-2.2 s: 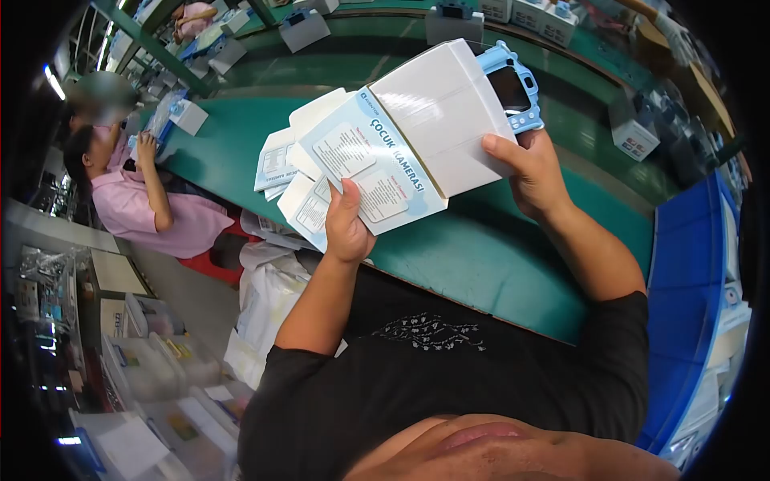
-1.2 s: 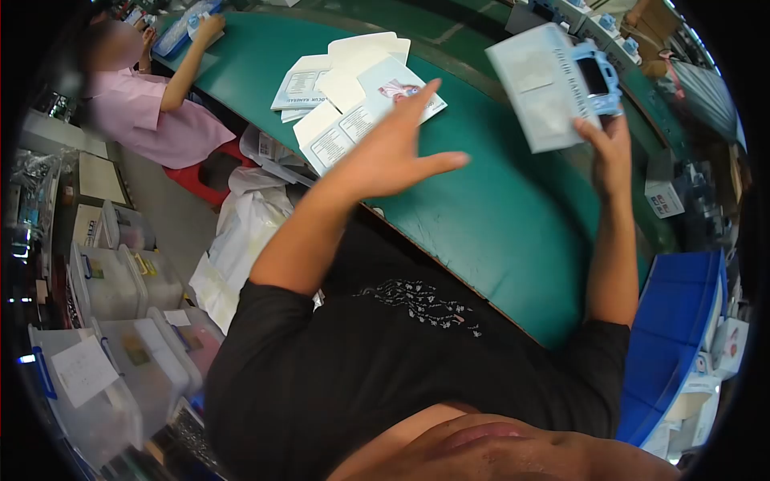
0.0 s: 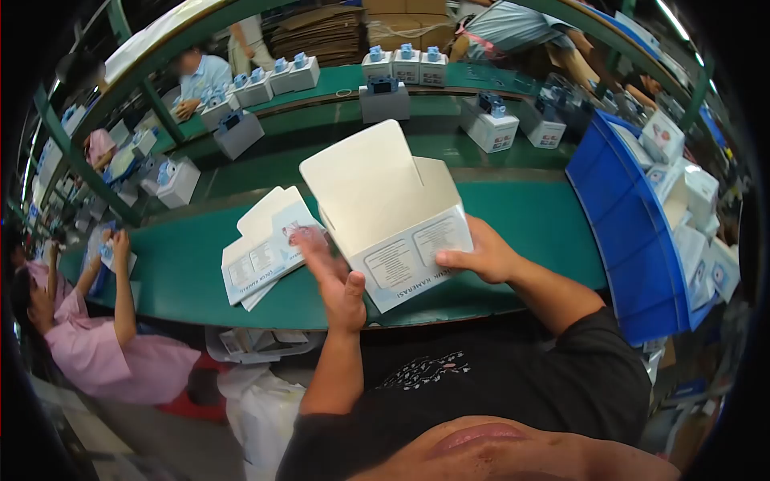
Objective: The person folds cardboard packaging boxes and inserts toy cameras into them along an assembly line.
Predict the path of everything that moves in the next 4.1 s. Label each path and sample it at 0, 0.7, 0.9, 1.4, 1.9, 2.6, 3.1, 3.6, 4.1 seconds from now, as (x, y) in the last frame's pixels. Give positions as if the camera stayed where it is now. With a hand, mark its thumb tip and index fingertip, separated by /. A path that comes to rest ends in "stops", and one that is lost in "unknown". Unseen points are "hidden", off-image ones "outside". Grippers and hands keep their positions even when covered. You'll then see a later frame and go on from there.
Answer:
light blue printed packaging box: (391, 222) (482, 275) (514, 267) (480, 222) (471, 223) (480, 233) (474, 225) (474, 216) (368, 246)
white inner box with blue toy camera: (384, 100) (384, 100) (384, 100) (384, 100) (384, 100) (384, 100) (384, 100) (384, 100) (432, 101)
left hand: (355, 273)/(298, 233) (424, 281)/(377, 235) (375, 285)/(408, 235) (401, 210)/(412, 202) (443, 233)/(426, 196) (444, 264)/(454, 220) (437, 257)/(453, 230) (447, 253)/(452, 206) (348, 277)/(348, 261)
right hand: (439, 266)/(426, 222) (503, 304)/(491, 281) (560, 242)/(512, 233) (508, 196)/(479, 194) (483, 219)/(475, 177) (488, 249)/(469, 220) (484, 242)/(465, 230) (491, 249)/(465, 230) (438, 102)/(453, 78)

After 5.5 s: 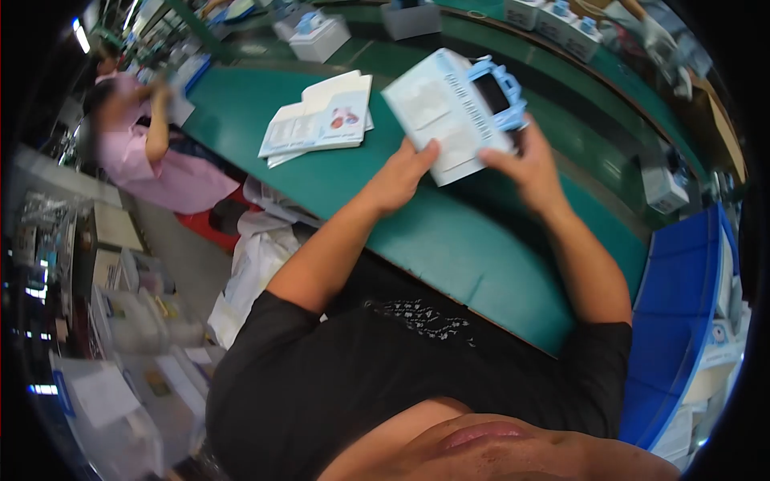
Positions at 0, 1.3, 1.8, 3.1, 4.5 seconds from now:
light blue printed packaging box: (443, 118) (651, 121) stops
white inner box with blue toy camera: (493, 94) (664, 106) stops
light blue printed packaging box: (319, 117) (430, 131) (423, 178) (444, 173) (451, 171)
left hand: (428, 143)/(429, 125) (433, 212)/(436, 136) (372, 224)/(376, 152) (393, 182)/(362, 110) (423, 166)/(440, 143)
right hand: (483, 153)/(493, 110) (442, 175)/(500, 125) (443, 181)/(480, 140) (441, 224)/(458, 194) (511, 196)/(508, 153)

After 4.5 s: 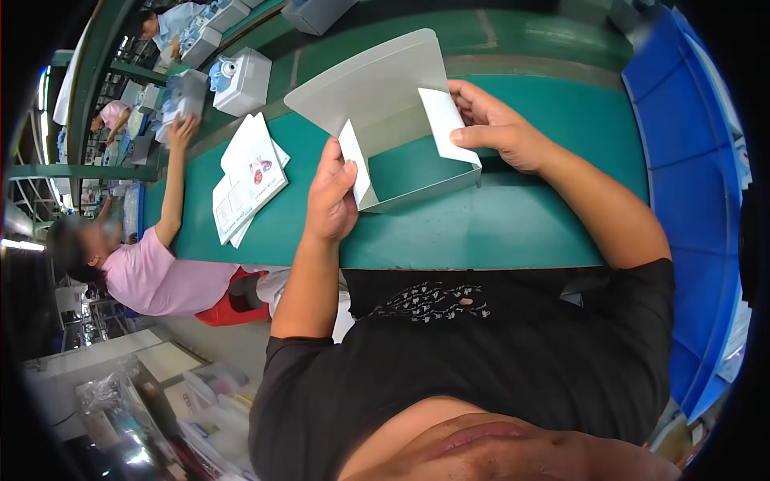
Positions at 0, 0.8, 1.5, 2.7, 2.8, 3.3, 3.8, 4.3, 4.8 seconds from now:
light blue printed packaging box: (397, 138) (402, 161) (395, 163) (316, 178) (325, 168) (264, 190) (253, 158) (265, 140) (284, 122)
white inner box with blue toy camera: (319, 12) (319, 12) (319, 12) (319, 12) (319, 12) (319, 12) (312, 12) (303, 68) (311, 78)
left hand: (357, 164)/(362, 130) (388, 201)/(381, 144) (382, 199)/(397, 164) (330, 228)/(303, 148) (323, 221)/(313, 161) (252, 230)/(267, 191) (256, 201)/(262, 160) (283, 178)/(272, 140) (302, 155)/(297, 125)
right hand: (456, 138)/(429, 95) (459, 187)/(418, 140) (449, 175)/(419, 162) (352, 161)/(282, 103) (320, 100)/(281, 57) (364, 2)/outside (344, 20)/(360, 7) (354, 93)/(345, 79) (340, 140)/(330, 104)

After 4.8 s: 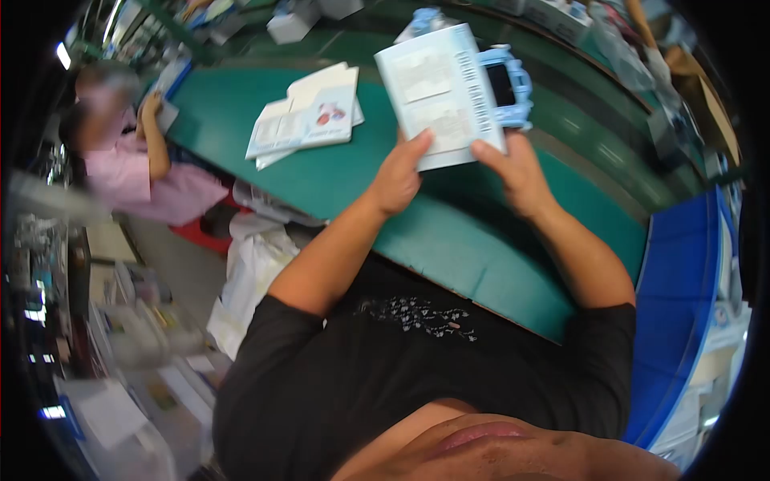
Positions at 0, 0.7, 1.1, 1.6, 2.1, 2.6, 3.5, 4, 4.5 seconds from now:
light blue printed packaging box: (439, 99) (585, 111) (624, 147) stops
white inner box with blue toy camera: (503, 89) (600, 92) (637, 129) stops
light blue printed packaging box: (306, 115) (310, 121) (440, 128) (442, 144) (422, 146) (433, 171) (432, 189) (442, 182) (449, 181)
left hand: (418, 134)/(420, 105) (278, 165)/(279, 105) (421, 211)/(452, 144) (422, 188)/(369, 112) (335, 165)/(361, 126) (406, 174)/(403, 144) (411, 210)/(429, 175) (407, 208)/(435, 182) (425, 210)/(447, 144)
right hand: (472, 149)/(471, 112) (586, 110)/(630, 105) (455, 196)/(505, 134) (484, 199)/(491, 149) (507, 166)/(479, 139) (458, 192)/(466, 151) (466, 218)/(445, 188) (468, 218)/(449, 191) (483, 207)/(467, 169)

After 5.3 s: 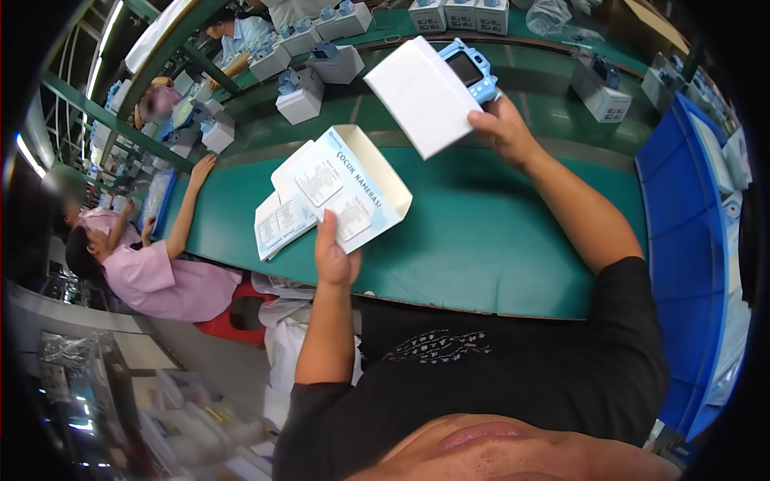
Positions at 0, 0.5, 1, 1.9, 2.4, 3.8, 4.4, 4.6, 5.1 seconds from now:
light blue printed packaging box: (349, 189) (366, 172) (418, 133) (549, 110) stops
white inner box with blue toy camera: (431, 94) (424, 118) (430, 93) (551, 85) stops
light blue printed packaging box: (282, 210) (282, 210) (282, 210) (363, 187) (409, 195) (412, 231) (402, 221) (401, 221) (387, 211)
left hand: (321, 216)/(327, 187) (338, 197)/(341, 163) (377, 206)/(344, 167) (394, 258)/(382, 199) (402, 247)/(356, 193) (398, 244)/(396, 210) (397, 253)/(407, 221) (398, 257)/(410, 223) (404, 251)/(403, 191)
right hand: (467, 116)/(458, 86) (447, 175)/(439, 115) (456, 135)/(463, 68) (412, 207)/(431, 151) (449, 215)/(439, 187) (456, 228)/(425, 206) (447, 241)/(423, 225) (446, 242)/(424, 226) (444, 234)/(416, 213)

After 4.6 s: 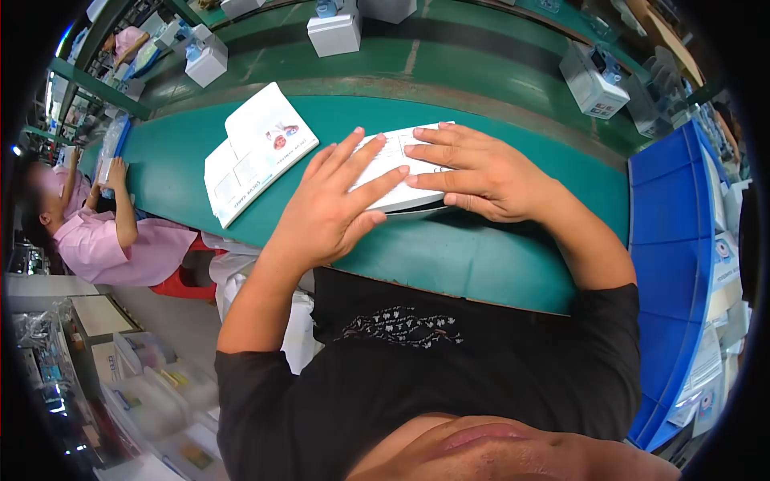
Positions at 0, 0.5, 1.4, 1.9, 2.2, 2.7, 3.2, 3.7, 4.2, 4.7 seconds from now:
light blue printed packaging box: (403, 171) (400, 159) (321, 180) (358, 154) (358, 153) (394, 149) (534, 64) (540, 79) stops
white inner box with blue toy camera: (387, 8) (387, 8) (438, 12) (479, 94) (477, 102) (448, 106) (548, 42) (544, 51) stops
light blue printed packaging box: (259, 154) (259, 154) (259, 154) (259, 154) (259, 154) (259, 154) (248, 145) (337, 122) (379, 115) (343, 130)
left hand: (384, 213)/(403, 174) (389, 207)/(397, 136) (306, 211)/(317, 173) (328, 183)/(331, 137) (316, 166)/(324, 131) (351, 158)/(369, 121) (244, 202)/(222, 161) (328, 207)/(298, 131) (405, 214)/(382, 135) (329, 160)/(265, 134)
right hand: (445, 201)/(420, 180) (447, 193)/(414, 163) (460, 32)/(459, 25) (470, 147)/(464, 99) (460, 156)/(457, 108) (428, 177)/(432, 116) (533, 61)/(573, 56) (388, 163)/(407, 97) (406, 170)/(409, 128) (404, 169)/(393, 150)

